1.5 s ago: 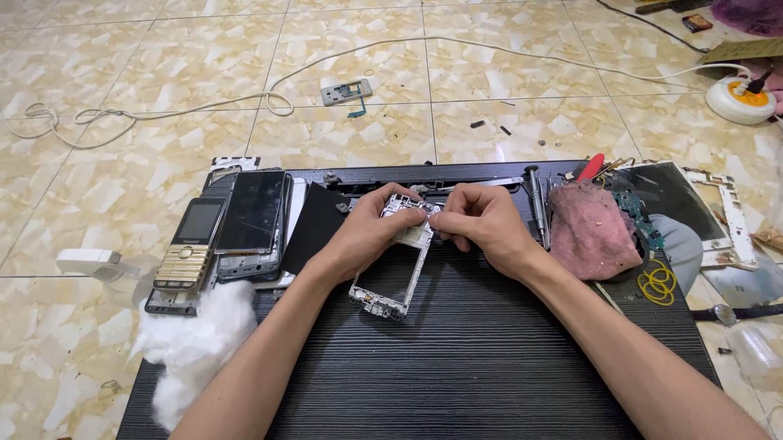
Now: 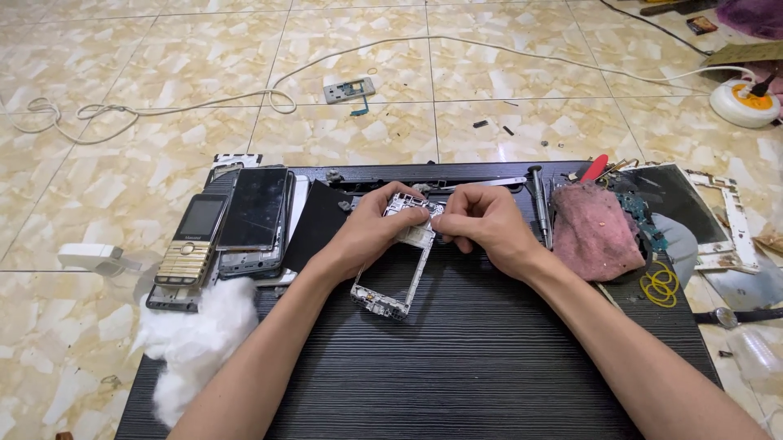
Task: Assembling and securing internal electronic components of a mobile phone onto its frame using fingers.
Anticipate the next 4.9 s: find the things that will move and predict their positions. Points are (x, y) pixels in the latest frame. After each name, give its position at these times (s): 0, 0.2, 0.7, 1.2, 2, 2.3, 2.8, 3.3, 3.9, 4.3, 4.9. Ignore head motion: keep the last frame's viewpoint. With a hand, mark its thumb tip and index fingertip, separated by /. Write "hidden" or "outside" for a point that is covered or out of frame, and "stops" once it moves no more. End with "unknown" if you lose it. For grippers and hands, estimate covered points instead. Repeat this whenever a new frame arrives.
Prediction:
right hand: (431, 222)/(458, 231) (432, 217)/(460, 228) (429, 223)/(457, 233) (434, 215)/(461, 228) (434, 210)/(455, 220) (434, 208)/(443, 218) (437, 212)/(441, 223) stops

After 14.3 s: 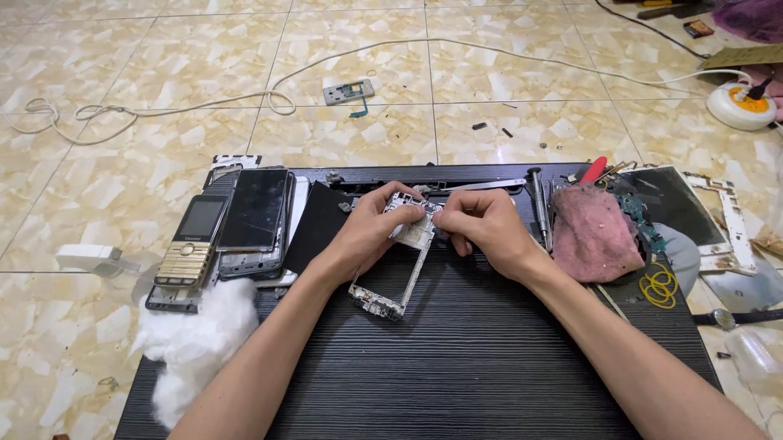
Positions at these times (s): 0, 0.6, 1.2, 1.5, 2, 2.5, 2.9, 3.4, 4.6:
silver phone inner frame: (395, 255) (396, 256) (396, 255) (396, 255) (416, 245) (412, 242) (406, 244) (401, 242) (407, 240)
left hand: (425, 212)/(425, 202) (425, 211)/(425, 202) (424, 210)/(424, 203) (423, 210)/(424, 201) (414, 193)/(411, 188) (373, 197)/(392, 184) (363, 194)/(387, 185) (348, 174)/(407, 173) (357, 171)/(412, 172)
right hand: (434, 217)/(444, 235) (435, 218)/(445, 233) (436, 212)/(446, 230) (436, 208)/(446, 227) (443, 191)/(445, 205) (422, 206)/(421, 205) (414, 212)/(408, 210) (404, 215)/(400, 212) (400, 207)/(399, 202)

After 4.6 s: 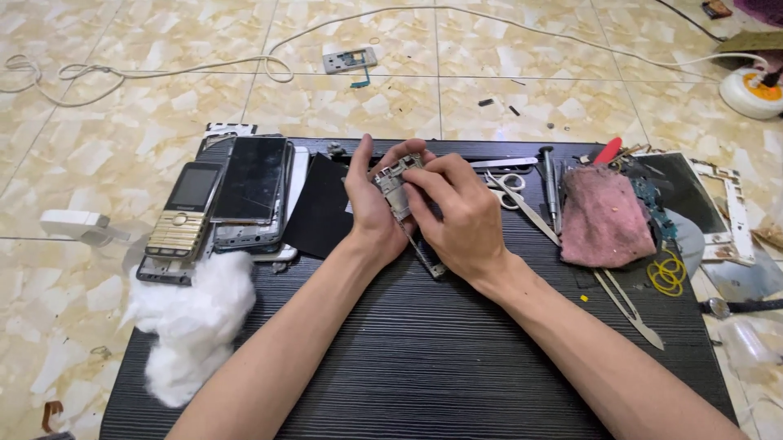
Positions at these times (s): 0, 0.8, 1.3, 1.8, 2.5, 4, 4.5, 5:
left hand: (361, 140)/(420, 144) (366, 145)/(421, 150) (368, 137)/(425, 146) (375, 140)/(424, 146) (380, 147)/(422, 146) stops
right hand: (407, 181)/(406, 175) (408, 182)/(407, 178) (410, 180)/(407, 176) (412, 178)/(411, 174) (408, 181)/(405, 177) (417, 178)/(416, 175) (418, 176)/(417, 174) (423, 172)/(422, 170)

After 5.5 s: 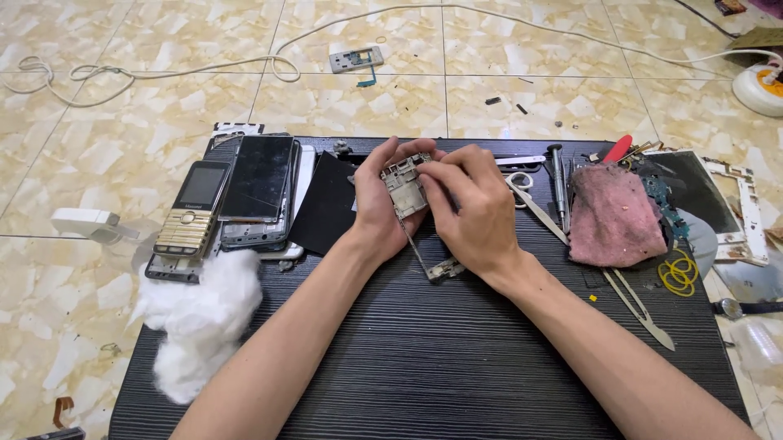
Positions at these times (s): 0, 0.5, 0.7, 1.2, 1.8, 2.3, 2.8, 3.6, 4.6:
silver phone inner frame: (426, 216) (411, 223) (417, 223) stops

